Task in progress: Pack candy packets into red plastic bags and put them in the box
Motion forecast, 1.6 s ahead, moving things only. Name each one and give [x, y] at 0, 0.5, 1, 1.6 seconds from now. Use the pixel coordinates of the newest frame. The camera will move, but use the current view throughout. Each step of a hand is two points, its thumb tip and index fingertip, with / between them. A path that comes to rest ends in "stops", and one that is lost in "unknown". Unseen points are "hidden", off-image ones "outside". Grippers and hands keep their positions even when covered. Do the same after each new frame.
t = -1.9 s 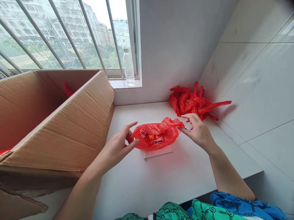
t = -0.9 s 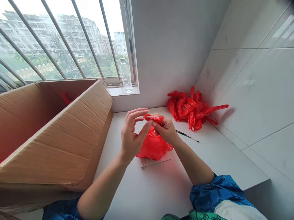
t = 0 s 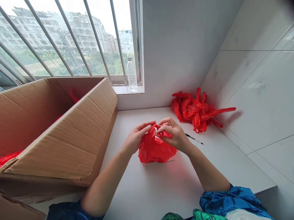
red plastic bag of candy: [155, 149] [148, 150] [151, 150] [152, 152]
left hand: [151, 126]/[155, 124] [132, 129]/[131, 124] [150, 147]/[149, 136] [149, 152]/[148, 140]
right hand: [159, 135]/[156, 135] [183, 153]/[178, 144] [150, 155]/[151, 130] [148, 158]/[148, 139]

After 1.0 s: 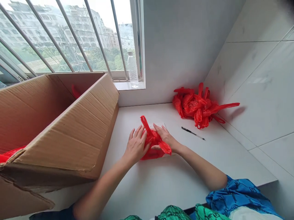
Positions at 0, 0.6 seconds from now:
right hand: [152, 149]/[152, 125] [149, 152]/[149, 133]

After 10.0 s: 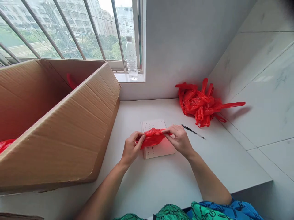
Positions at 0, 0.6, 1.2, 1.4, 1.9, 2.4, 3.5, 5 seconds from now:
red plastic bag of candy: [152, 137] [154, 142] [152, 144] [153, 146] [146, 151] [149, 155] [152, 149] [153, 148]
left hand: [144, 136]/[145, 138] [149, 138]/[152, 137] [136, 134]/[139, 134] [128, 134]/[128, 128] [131, 135]/[133, 142] [136, 141]/[132, 124] [141, 158]/[139, 142] [144, 151]/[142, 140]
right hand: [165, 133]/[163, 134] [161, 138]/[160, 133] [168, 133]/[167, 127] [180, 127]/[183, 119] [157, 147]/[156, 149] [166, 141]/[160, 145] [161, 158]/[154, 138] [160, 134]/[155, 135]

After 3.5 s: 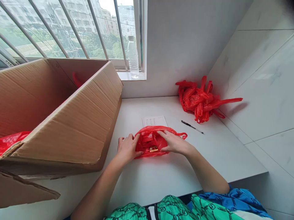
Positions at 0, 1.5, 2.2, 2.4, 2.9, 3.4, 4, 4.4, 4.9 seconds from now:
red plastic bag of candy: [153, 142] [154, 141] [153, 139] [153, 139] [153, 137] [155, 136] stops
red and black candy packet: hidden [158, 129] [154, 135] [151, 141] hidden hidden hidden hidden hidden
small wrapped candy: hidden hidden hidden hidden hidden [152, 136] [149, 137] [150, 142] [152, 138]
left hand: [143, 150]/[141, 136] [145, 143]/[143, 134] [144, 142]/[143, 132] [142, 141]/[143, 131] [135, 144]/[142, 132] [142, 143]/[144, 128] [146, 139]/[149, 138] [147, 139]/[148, 143] [146, 138]/[149, 140]
right hand: [161, 150]/[155, 132] [160, 127]/[155, 129] [158, 139]/[153, 126] [157, 141]/[153, 133] [163, 133]/[161, 133] [150, 139]/[150, 136] [152, 138]/[151, 137] [151, 138]/[153, 143] [155, 134]/[157, 141]

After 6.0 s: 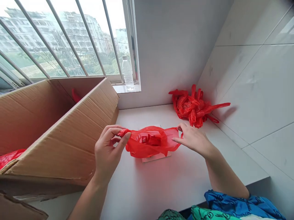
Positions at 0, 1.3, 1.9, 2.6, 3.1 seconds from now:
red plastic bag of candy: [151, 142] [148, 142] [146, 143] [149, 146] [149, 149]
left hand: [129, 135]/[126, 137] [146, 127]/[144, 117] [143, 122]/[150, 123] [142, 137]/[140, 132] [147, 142]/[148, 132]
right hand: [174, 137]/[180, 131] [149, 117]/[143, 120] [148, 128]/[151, 131] [158, 150]/[158, 130] [147, 147]/[148, 132]

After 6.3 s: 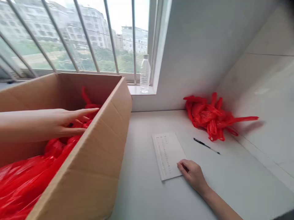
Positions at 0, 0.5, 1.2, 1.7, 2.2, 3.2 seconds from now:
red plastic bag of candy: [197, 110] [197, 106] [173, 126] [165, 141] [164, 144] [164, 144]
right hand: [179, 165]/[180, 170] [200, 110]/[200, 107] [199, 119]/[189, 119] [175, 146]/[175, 134] [174, 152]/[175, 134] [170, 150]/[171, 136]

